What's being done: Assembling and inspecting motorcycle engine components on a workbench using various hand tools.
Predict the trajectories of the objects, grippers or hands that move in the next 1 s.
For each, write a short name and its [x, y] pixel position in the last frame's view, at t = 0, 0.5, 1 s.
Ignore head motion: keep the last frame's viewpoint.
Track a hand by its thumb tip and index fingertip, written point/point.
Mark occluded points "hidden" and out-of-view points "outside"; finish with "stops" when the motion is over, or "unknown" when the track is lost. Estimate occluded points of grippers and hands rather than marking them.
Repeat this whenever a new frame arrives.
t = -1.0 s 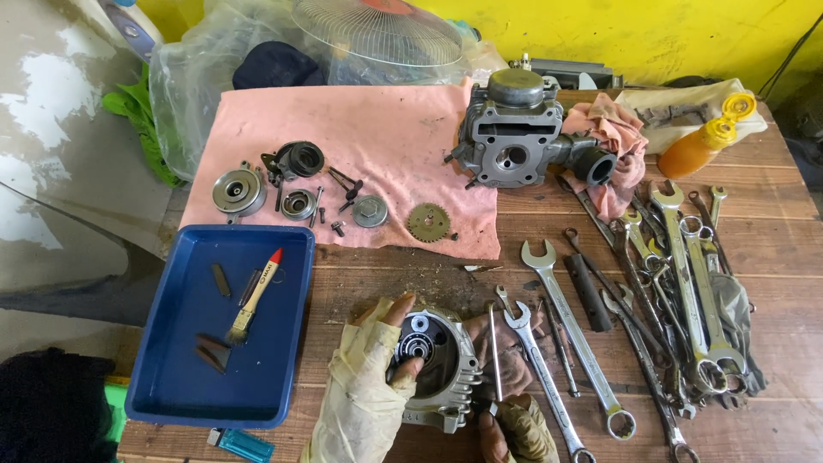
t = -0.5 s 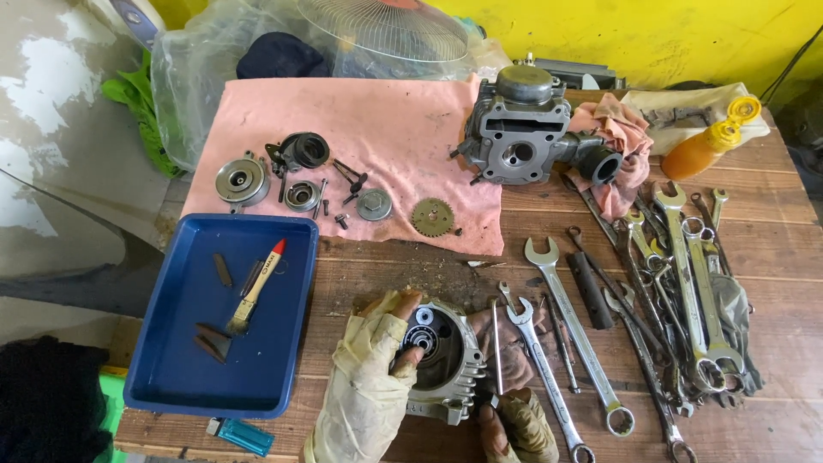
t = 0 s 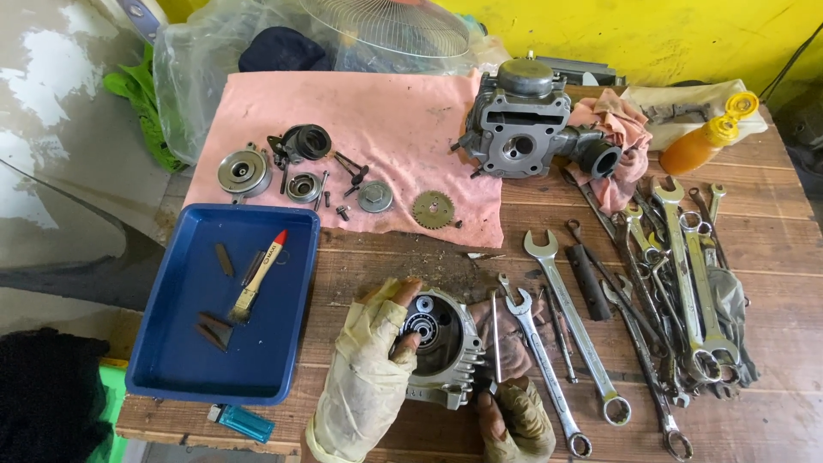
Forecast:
left hand: [408, 329]/[417, 284] [410, 335]/[419, 289] [388, 338]/[420, 291]

